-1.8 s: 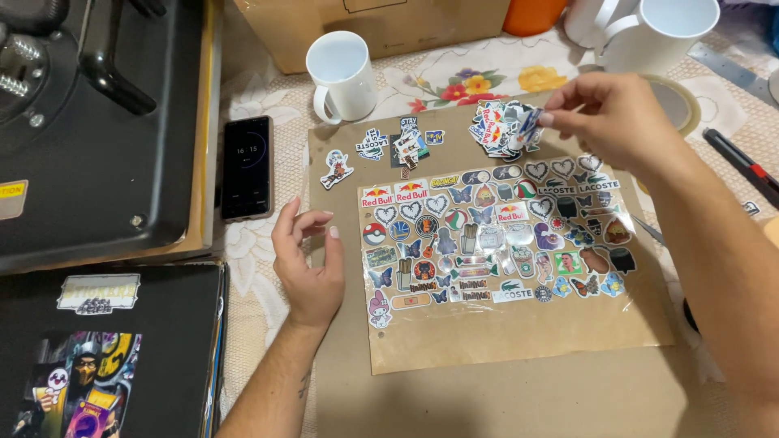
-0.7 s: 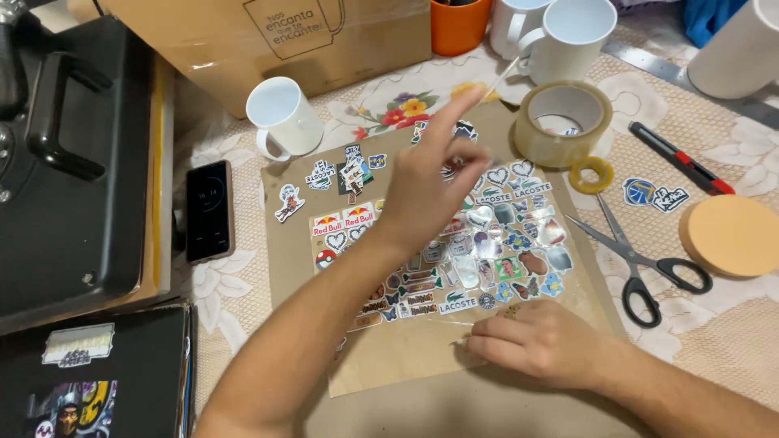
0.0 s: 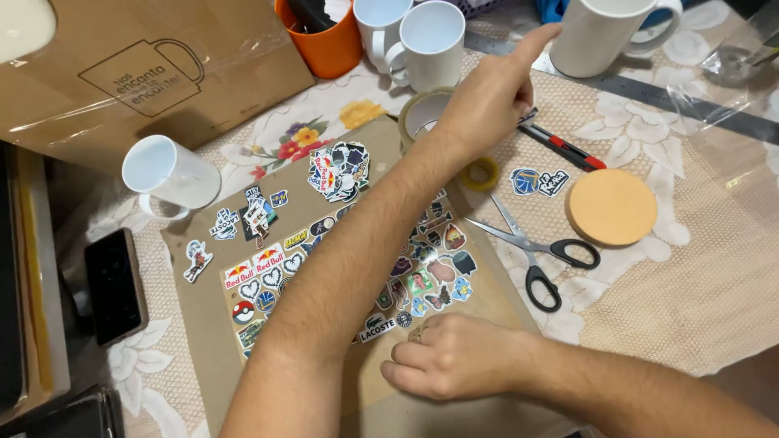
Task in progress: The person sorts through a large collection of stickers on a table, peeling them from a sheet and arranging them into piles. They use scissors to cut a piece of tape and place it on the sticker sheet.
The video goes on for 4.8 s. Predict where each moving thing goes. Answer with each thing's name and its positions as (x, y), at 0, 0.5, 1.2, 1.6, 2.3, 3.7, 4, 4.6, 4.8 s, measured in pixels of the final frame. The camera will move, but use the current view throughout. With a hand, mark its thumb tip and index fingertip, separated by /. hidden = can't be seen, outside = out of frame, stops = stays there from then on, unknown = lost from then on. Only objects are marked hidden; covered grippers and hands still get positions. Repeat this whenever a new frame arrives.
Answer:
blue and white striped sticker: (527, 117) (494, 133) stops
orange guitar sticker: hidden (405, 304) outside (281, 376) (300, 370) (301, 383) stops
strip of clear tape: (337, 113) (336, 113) hidden hidden (207, 299) (145, 321) hidden hidden hidden
left hand: (508, 100)/(559, 27) (356, 206)/(320, 129) outside/(280, 397) (261, 387)/(182, 351) (262, 385)/(215, 309) (188, 361)/(151, 334) (208, 377)/(181, 363) (219, 369)/(179, 355) (222, 367)/(180, 356)
right hand: (400, 358)/(393, 364) (409, 307)/(402, 290) outside outside (344, 415)/(338, 403) (315, 361)/(336, 366) (332, 411)/(321, 398) (358, 166)/(338, 144) (348, 164)/(340, 144)

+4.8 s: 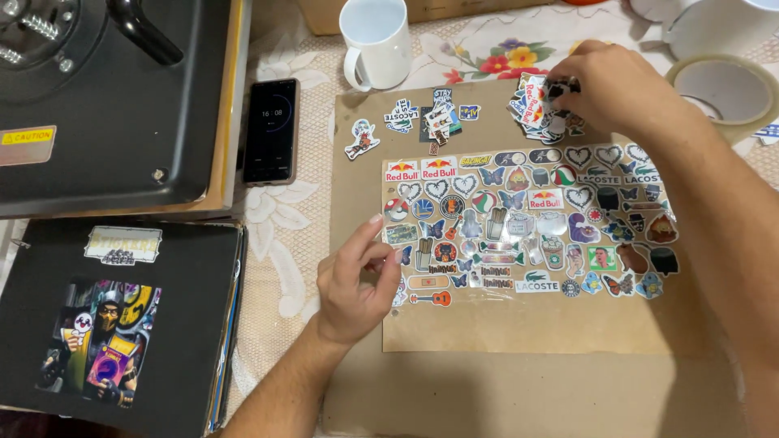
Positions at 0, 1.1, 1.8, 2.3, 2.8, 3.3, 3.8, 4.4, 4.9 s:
small bunch of dark stickers: (560, 90) (537, 128) (496, 164) (487, 167) (492, 111) stops
tiny dark sticker with white back: hidden hidden hidden (472, 181) (494, 202) (523, 275) stops
strip of clear tape: hidden (424, 132) (457, 92) (441, 87) hidden hidden hidden hidden hidden
left hand: (396, 250)/(375, 220) (461, 225)/(413, 150) (482, 173)/(442, 106) (468, 180)/(428, 107) (488, 201)/(451, 131) (522, 274)/(508, 188) (525, 272)/(512, 180) (451, 241)/(452, 230) (446, 256)/(441, 230)
right hand: (558, 102)/(553, 77) (542, 119)/(539, 108) (495, 182)/(495, 157) (487, 177)/(489, 165) (491, 118)/(505, 78) (562, 265)/(563, 279) (559, 267)/(562, 281) (682, 198)/(686, 202) (607, 359)/(597, 314)

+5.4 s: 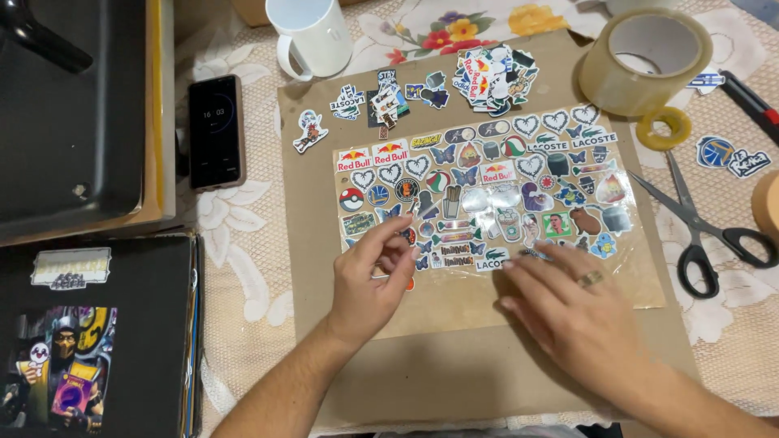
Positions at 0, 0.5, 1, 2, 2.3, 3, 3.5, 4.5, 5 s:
black-handled scissors: (691, 221) (691, 221) (691, 221) (727, 242) (689, 382) (572, 346) (570, 310) (730, 230) (723, 222)
strip of clear tape: (414, 207) (415, 206) (414, 211) (478, 276) (505, 304) (524, 294) (482, 310) hidden hidden
left hand: (415, 251)/(410, 221) (410, 248)/(406, 219) (407, 250)/(405, 227) (443, 297)/(441, 282) (491, 319)/(475, 307) (524, 311)/(506, 302) (493, 323)/(460, 310) (412, 268)/(401, 242) (405, 262)/(381, 215)
right hand: (499, 303)/(506, 269) (496, 265)/(498, 243) (564, 238)/(572, 214) (727, 277)/(743, 212) (629, 400)/(633, 342) (521, 390)/(535, 335) (524, 325)/(551, 305) (708, 265)/(738, 218) (492, 254)/(489, 240)

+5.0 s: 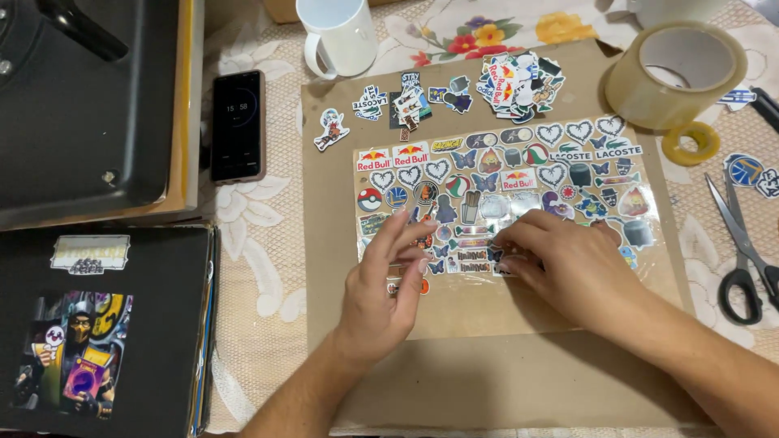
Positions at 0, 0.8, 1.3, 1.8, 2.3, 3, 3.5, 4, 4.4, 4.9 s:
tiny dark sticker with white back: (497, 254) (484, 291) (486, 286) (501, 281) (496, 284) (502, 281) (495, 269) (504, 251) (496, 251) (496, 251)
left hand: (419, 264)/(399, 215) (441, 294)/(449, 259) (449, 297)/(481, 278) (471, 307)/(471, 292) (467, 305)/(486, 280) (469, 306)/(489, 280) (474, 312)/(443, 249) (470, 297)/(430, 231) (486, 310)/(472, 241) (507, 335)/(490, 254)
right hand: (505, 261)/(502, 247) (531, 324)/(539, 318) (530, 333)/(540, 330) (529, 335)/(539, 329) (524, 339)/(533, 332) (528, 336)/(535, 329) (505, 289)/(518, 290) (515, 245)/(527, 216) (500, 248)/(514, 214) (509, 251)/(511, 218)

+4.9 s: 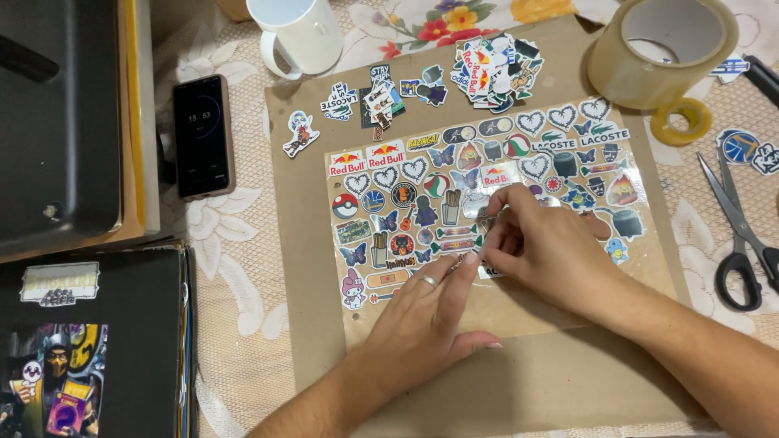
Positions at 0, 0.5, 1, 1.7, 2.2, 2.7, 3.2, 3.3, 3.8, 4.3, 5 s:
black-handled scissors: (740, 227) (740, 227) (740, 227) (740, 227) (740, 227) (730, 232) (761, 300) (647, 415) (571, 358) (574, 334) (616, 252)
strip of clear tape: hidden hidden hidden hidden hidden (490, 289) (514, 302) (527, 312) (542, 323) (516, 314) (506, 307)
left hand: (497, 342)/(471, 263) (509, 354)/(486, 264) (479, 332)/(459, 263) (485, 348)/(481, 279) (467, 313)/(463, 275) (438, 287)/(439, 270) (467, 323)/(476, 307) (494, 333)/(501, 316) (524, 331)/(527, 317) (508, 337)/(500, 316) (473, 309)/(444, 287)
right hand: (494, 253)/(494, 218) (583, 211)/(612, 172) (500, 311)/(505, 271) (505, 277)/(505, 255) (608, 229)/(622, 197) (731, 270)/(745, 225) (643, 392)/(667, 325) (598, 420)/(613, 355) (532, 414)/(545, 360) (535, 356)/(555, 329) (628, 301)/(631, 253)

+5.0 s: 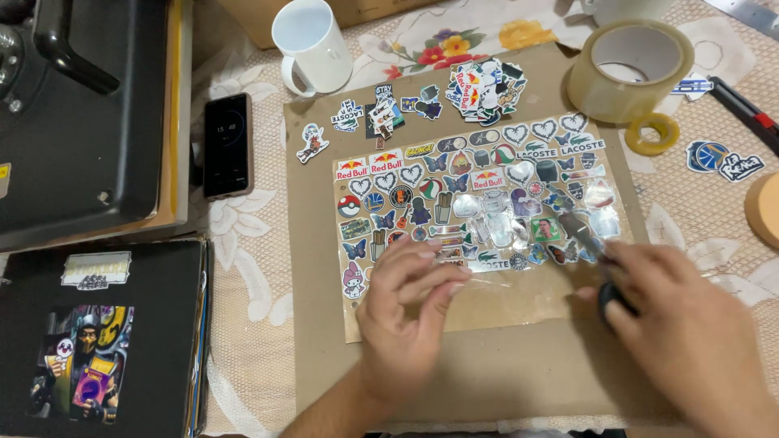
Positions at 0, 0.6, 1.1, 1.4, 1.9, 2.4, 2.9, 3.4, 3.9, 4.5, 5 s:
black-handled scissors: (593, 246) (680, 220) stops
Lacoste crocodile sticker: (491, 262) (491, 262) (487, 275) (482, 288) (485, 293) (494, 297) (488, 297) (489, 260) stops
left hand: (454, 283)/(426, 259) (401, 252)/(382, 224) (415, 274)/(401, 241) (438, 310)/(467, 289) (446, 311)/(452, 288) (453, 312)/(445, 276) (465, 321)/(425, 243) (459, 294)/(439, 244) (465, 301)/(458, 244) (473, 309)/(472, 253) (483, 315)/(473, 247)
right hand: (609, 294)/(610, 250) (504, 275)/(503, 249) (512, 276)/(508, 276) (515, 320)/(495, 302) (516, 324)/(503, 304) (520, 325)/(508, 303) (504, 309)/(503, 290) (501, 260)/(502, 240) (502, 263)/(503, 230) (508, 255)/(512, 228) (513, 288)/(505, 268)

